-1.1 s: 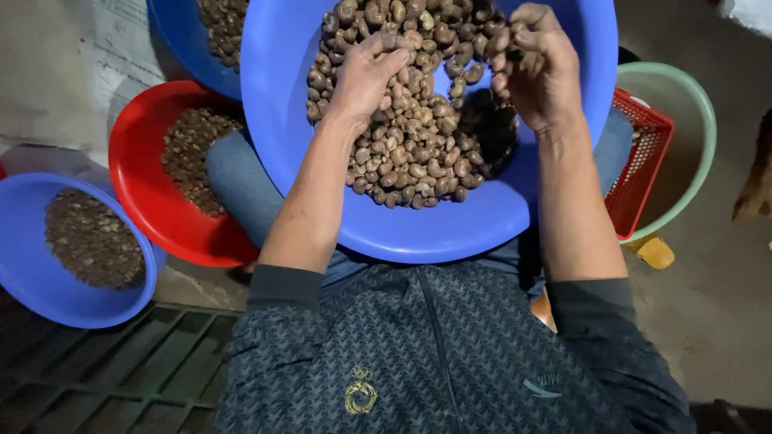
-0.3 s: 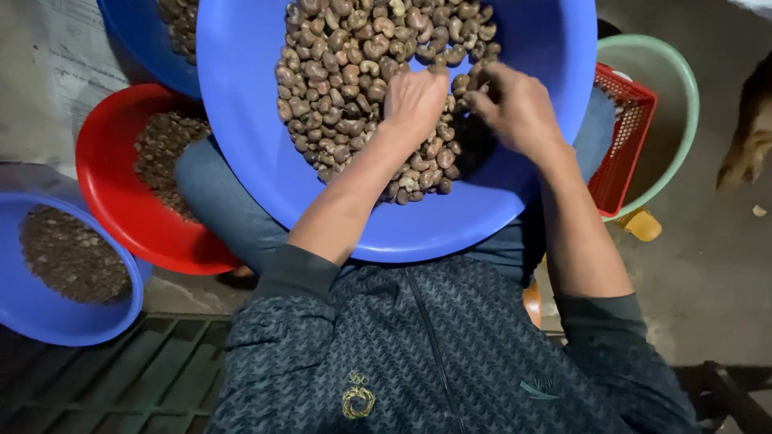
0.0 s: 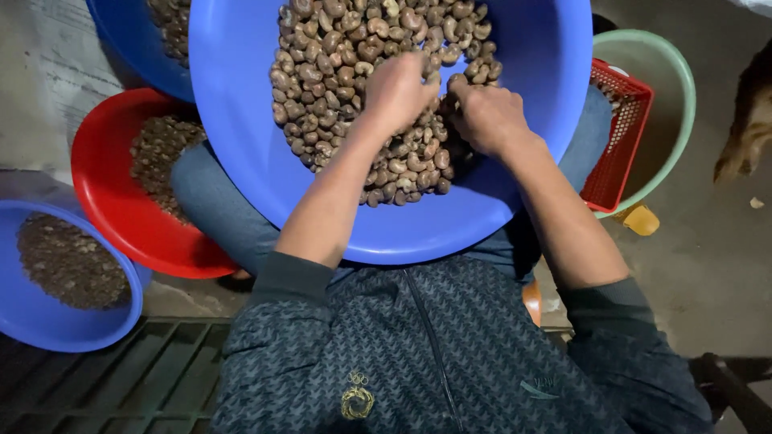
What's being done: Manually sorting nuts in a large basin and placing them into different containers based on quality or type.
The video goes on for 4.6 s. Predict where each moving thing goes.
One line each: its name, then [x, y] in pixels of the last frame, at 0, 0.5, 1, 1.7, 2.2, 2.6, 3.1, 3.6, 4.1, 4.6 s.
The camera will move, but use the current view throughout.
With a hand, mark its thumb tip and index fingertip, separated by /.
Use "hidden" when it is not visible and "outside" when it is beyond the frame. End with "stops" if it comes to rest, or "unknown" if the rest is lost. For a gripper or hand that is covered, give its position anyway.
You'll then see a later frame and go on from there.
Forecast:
handful of cashew nuts: [485, 84] [497, 85] [539, 67] hidden hidden hidden [514, 63] [484, 73] [485, 70] [487, 67]
handful of cashew nuts: hidden [399, 58] [406, 55] [415, 52] [358, 69] [374, 70] hidden hidden hidden hidden
left hand: [429, 81]/[425, 77] [405, 13]/[428, 34] [448, 87]/[440, 80] [444, 66]/[436, 63] [364, 48]/[376, 41] [388, 68]/[395, 56] [388, 117]/[387, 95] [375, 98]/[391, 81] [375, 90]/[385, 85] [396, 108]/[395, 94]
right hand: [457, 117]/[463, 94] [492, 57]/[486, 45] [566, 12]/[542, 4] [482, 102]/[489, 109] [465, 91]/[474, 92] [455, 83]/[475, 76] [543, 13]/[511, 25] [476, 38]/[481, 64] [434, 94]/[457, 92] [508, 20]/[473, 48]

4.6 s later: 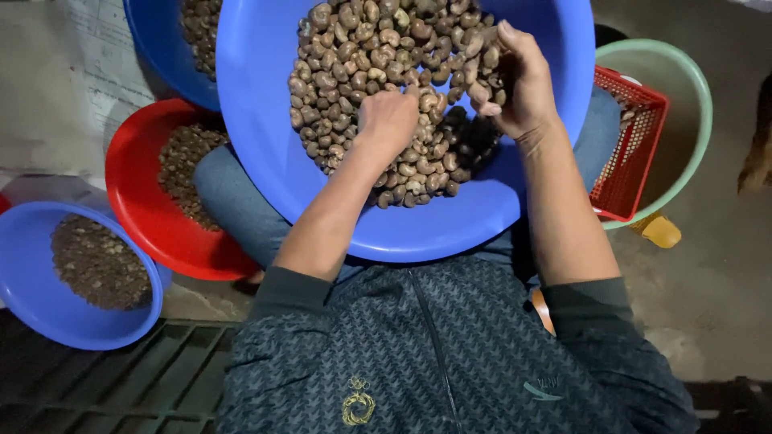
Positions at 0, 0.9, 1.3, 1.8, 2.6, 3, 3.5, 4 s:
handful of cashew nuts: [490, 70] hidden hidden [404, 131] [406, 132] [469, 103] [612, 135] [595, 120]
handful of cashew nuts: hidden [404, 82] [374, 75] [384, 112] hidden hidden hidden hidden
left hand: [403, 113]/[403, 99] [420, 77]/[421, 64] [375, 55]/[383, 45] [376, 71]/[357, 54] [419, 104]/[434, 110] [364, 64]/[368, 67] [363, 96]/[346, 83] [364, 99]/[349, 89]
right hand: [509, 24]/[476, 52] [471, 92]/[470, 81] [457, 89]/[479, 82] [408, 84]/[388, 90] [412, 80]/[401, 101] [507, 38]/[481, 73] [637, 122]/[630, 132] [622, 115]/[620, 131]

